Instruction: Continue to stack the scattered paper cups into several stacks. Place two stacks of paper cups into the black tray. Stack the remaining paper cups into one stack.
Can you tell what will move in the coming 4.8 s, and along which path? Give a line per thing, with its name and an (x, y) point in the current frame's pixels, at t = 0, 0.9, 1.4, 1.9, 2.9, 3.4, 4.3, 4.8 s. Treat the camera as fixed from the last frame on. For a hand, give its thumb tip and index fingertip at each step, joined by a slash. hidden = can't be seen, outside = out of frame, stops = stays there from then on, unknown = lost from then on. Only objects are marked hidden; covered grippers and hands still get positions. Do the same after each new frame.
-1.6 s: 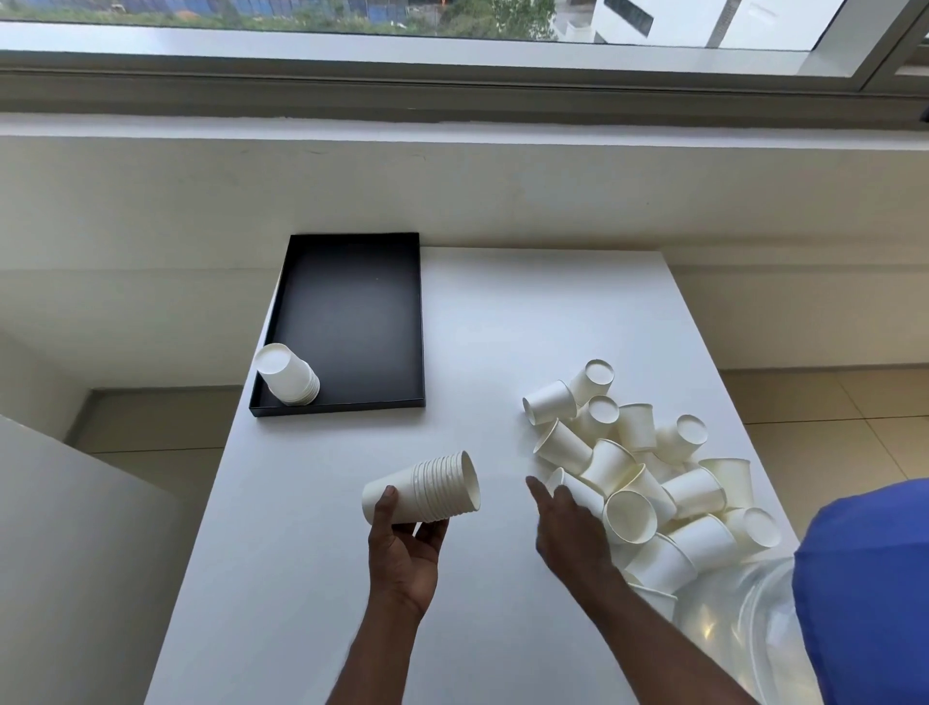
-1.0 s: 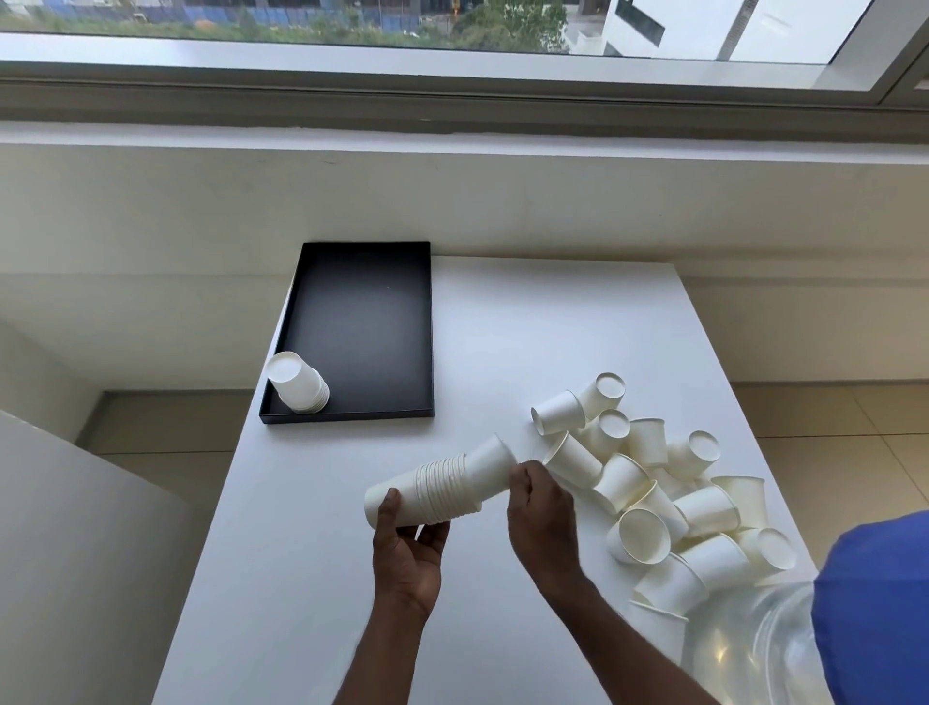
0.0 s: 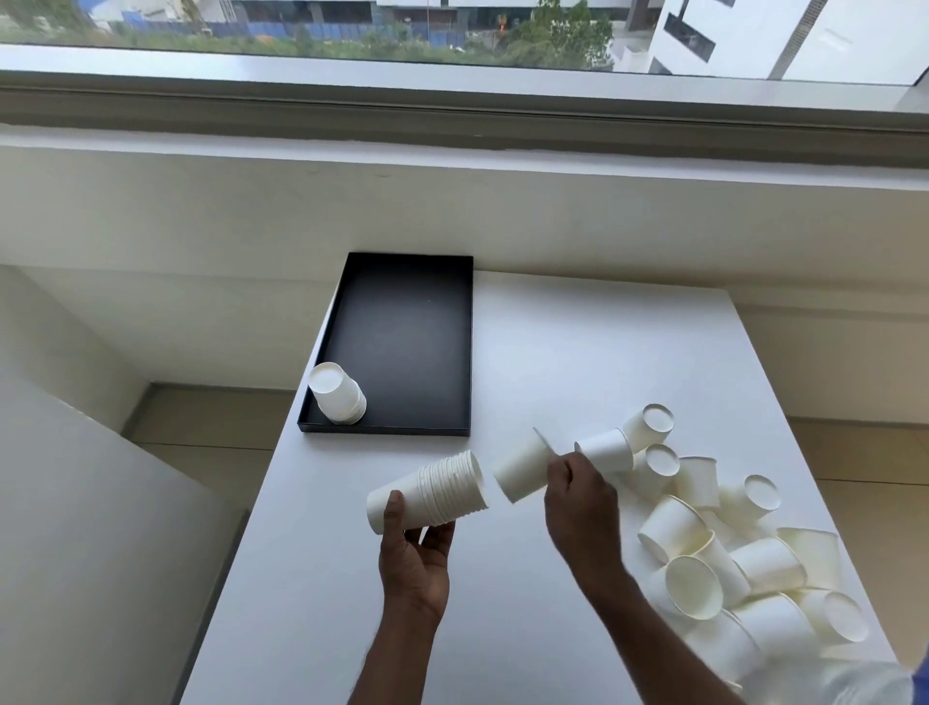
tall stack of white paper cups: (425, 494) (385, 401) (391, 392) stops
white paper cup: (604, 452) (604, 452) (604, 452) (604, 452) (542, 442) (509, 448) (511, 459) (525, 455)
white paper cup: (655, 468) (655, 468) (655, 468) (655, 468) (655, 468) (612, 454) (528, 428) hidden
left hand: (406, 494)/(411, 489) (402, 408)/(365, 389) (402, 409)/(360, 387) (504, 475)/(481, 451) (534, 436)/(554, 440) (502, 440)/(507, 443) (500, 444)/(520, 446) (510, 437)/(516, 446)
right hand: (556, 458)/(559, 487) (398, 418)/(409, 404) (409, 419)/(417, 406) (526, 485)/(557, 464) (569, 462)/(552, 448) (646, 479)/(651, 458) (533, 441)/(540, 418) (630, 410)/(659, 375)

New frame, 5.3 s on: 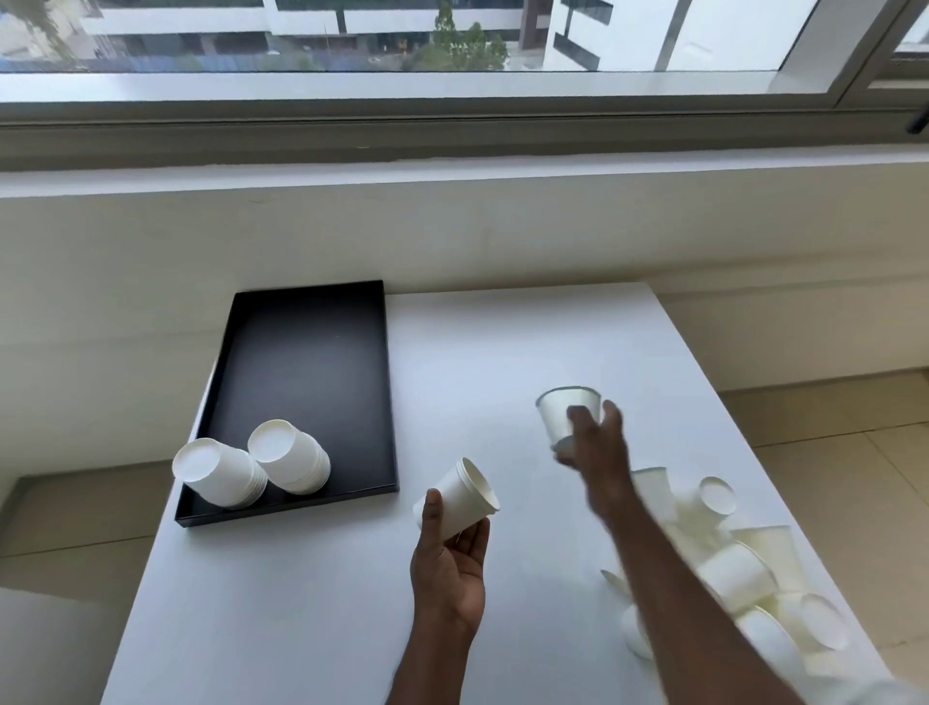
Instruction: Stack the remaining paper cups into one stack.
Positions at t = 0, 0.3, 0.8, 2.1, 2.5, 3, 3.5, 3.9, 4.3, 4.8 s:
white paper cup: (457, 500) (484, 505) (467, 520) (708, 678) outside outside outside outside outside outside
white paper cup: (568, 417) (518, 470) hidden hidden hidden hidden hidden hidden hidden hidden
white paper cup: (636, 631) (636, 631) (636, 631) (636, 631) (636, 631) (701, 682) hidden hidden hidden hidden
left hand: (447, 494)/(456, 492) (468, 496)/(506, 495) (443, 517)/(459, 513) (635, 629)/(634, 624) (640, 658)/(642, 671) (669, 661)/(688, 674) outside/(680, 698) outside (619, 673)/(613, 688) outside
right hand: (569, 416)/(595, 403) (503, 481)/(533, 476) (646, 532)/(652, 515) (657, 684)/(745, 659) outside outside outside outside outside outside

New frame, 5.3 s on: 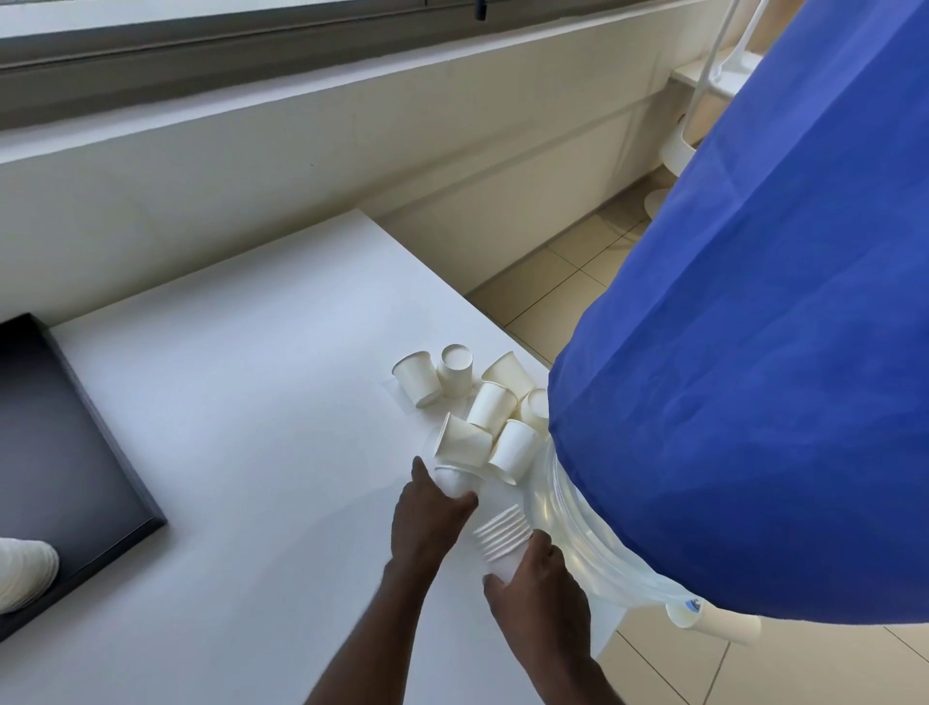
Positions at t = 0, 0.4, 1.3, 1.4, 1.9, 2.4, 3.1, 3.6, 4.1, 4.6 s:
white paper cup: (508, 545) (476, 527) (467, 492) (450, 482) (296, 517) (111, 527) (97, 511) stops
white paper cup: (463, 442) (463, 442) (422, 436) (425, 443) hidden hidden hidden hidden hidden hidden
white paper cup: (514, 451) (514, 451) (514, 451) (514, 451) (514, 451) (514, 451) (514, 451) (514, 451) (509, 447) (356, 459)
left hand: (473, 493)/(429, 465) (469, 489)/(458, 475) (389, 423)/(406, 405) (398, 443)/(419, 421) (212, 525)/(202, 511) (60, 582)/(66, 538) (128, 551)/(120, 540) (482, 447)/(465, 464) (514, 456)/(480, 447) (337, 468)/(339, 464)
right hand: (472, 581)/(526, 537) (443, 546)/(491, 512) (441, 526)/(481, 481) (429, 521)/(466, 479) (262, 552)/(272, 479) (60, 551)/(60, 544) (108, 486)/(173, 478) (480, 475)/(501, 463) (496, 486)/(507, 463) (470, 409)/(487, 395)

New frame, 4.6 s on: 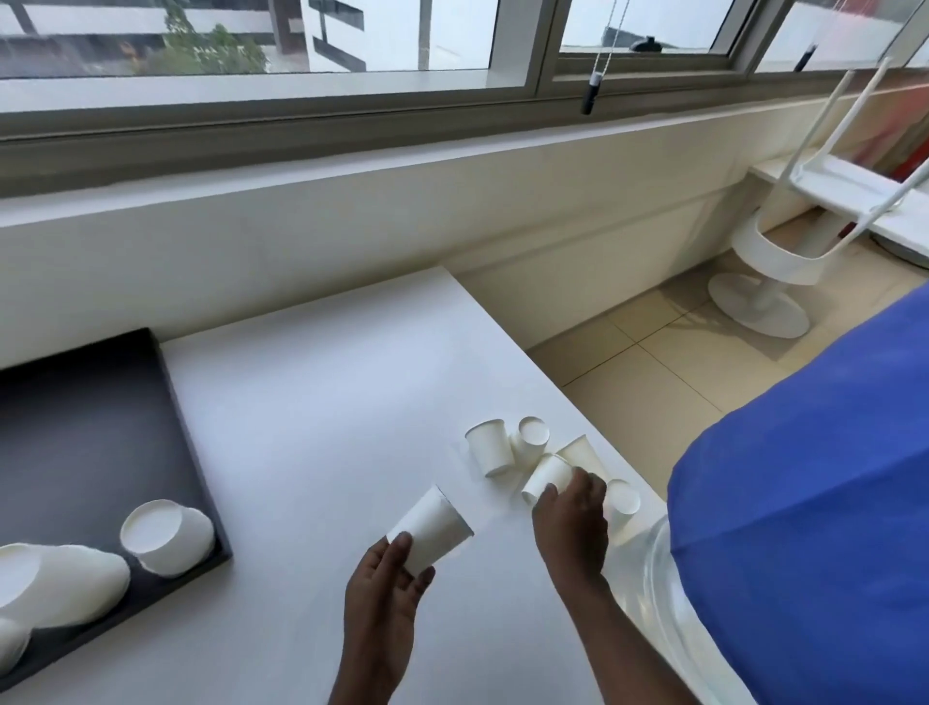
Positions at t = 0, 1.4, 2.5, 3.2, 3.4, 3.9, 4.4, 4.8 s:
white paper cup: (430, 529) (315, 530) (317, 507) (325, 511) (326, 513) (327, 509) (335, 489) (322, 498)
white paper cup: (489, 446) (489, 446) (367, 481) hidden hidden hidden hidden hidden
white paper cup: (530, 439) (530, 439) (530, 439) (516, 439) (484, 443) (371, 455) (362, 473) hidden
white paper cup: (584, 456) (584, 456) (584, 456) (584, 456) (584, 456) (584, 456) (584, 456) (544, 444)
left hand: (421, 543)/(418, 535) (293, 523)/(297, 514) (300, 496)/(308, 495) (299, 501)/(311, 495) (299, 506)/(311, 500) (301, 490)/(328, 491) (310, 480)/(343, 470) (288, 496)/(301, 491)
right hand: (552, 496)/(571, 483) (525, 438)/(538, 412) (378, 487)/(402, 516) (523, 447)/(528, 426) (487, 442)/(504, 427) (361, 482)/(385, 445) (353, 504)/(346, 451) (548, 449)/(571, 410)

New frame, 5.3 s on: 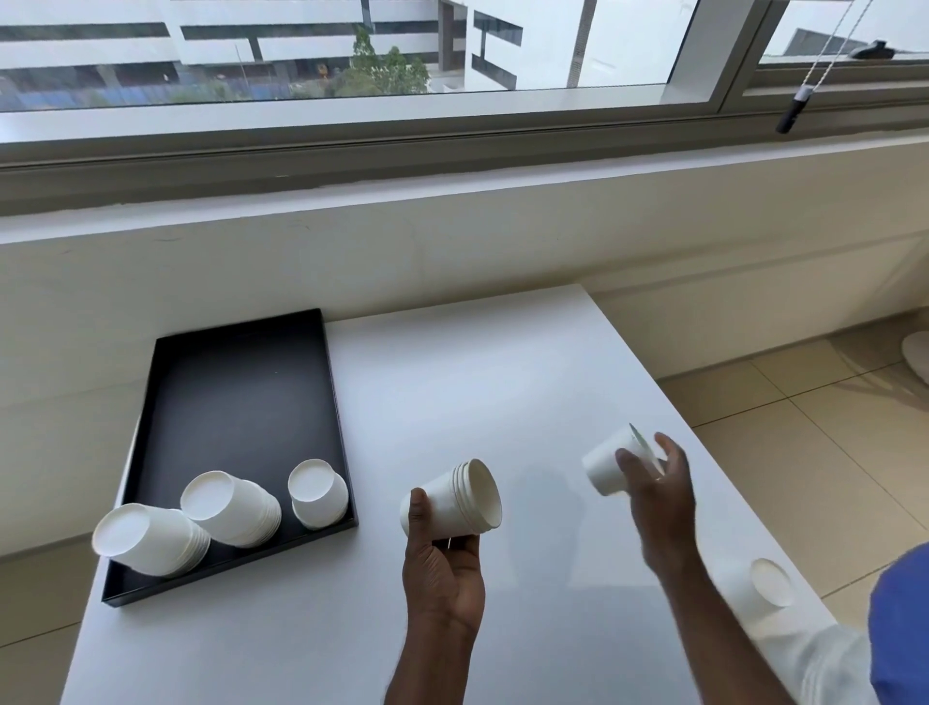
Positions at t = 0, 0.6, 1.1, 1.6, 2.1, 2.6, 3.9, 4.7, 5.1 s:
white paper cup: (447, 501) (476, 516) (473, 531) (472, 534) (503, 542) (519, 556) outside outside outside
white paper cup: (758, 589) (758, 589) (701, 573) (660, 562) (629, 567) (658, 558) hidden hidden hidden
left hand: (428, 491)/(435, 490) (455, 499)/(463, 498) (452, 513)/(460, 511) (451, 516)/(461, 513) (485, 518)/(499, 518) (502, 528)/(519, 525) outside outside outside
right hand: (617, 461)/(643, 439) (640, 532)/(687, 497) (721, 580)/(741, 575) (651, 552)/(678, 549) (596, 544)/(634, 490) (588, 542)/(621, 523) outside outside outside

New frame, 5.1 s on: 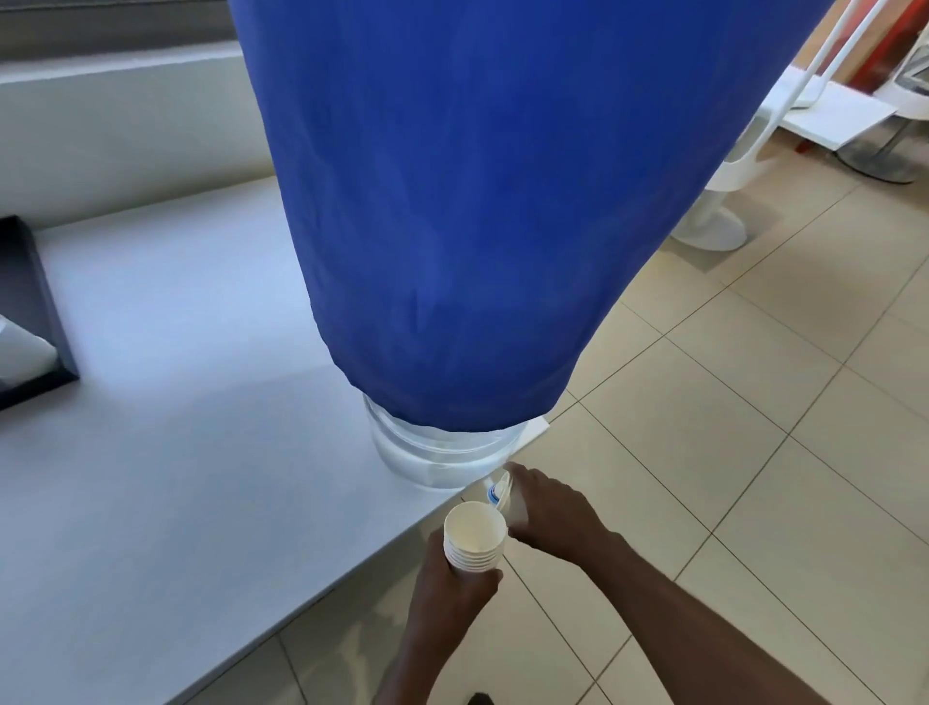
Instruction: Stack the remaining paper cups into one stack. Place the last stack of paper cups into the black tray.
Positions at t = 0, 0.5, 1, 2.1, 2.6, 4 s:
white paper cup: (473, 542) (479, 563) (410, 566) (19, 487) outside outside
white paper cup: (504, 496) (562, 513) (407, 536) hidden hidden hidden
left hand: (494, 579)/(471, 533) (506, 605)/(472, 554) (458, 587)/(406, 533) (31, 483)/(5, 448) outside outside
right hand: (508, 524)/(506, 464) (547, 538)/(572, 473) (400, 572)/(429, 468) (91, 476)/outside outside outside

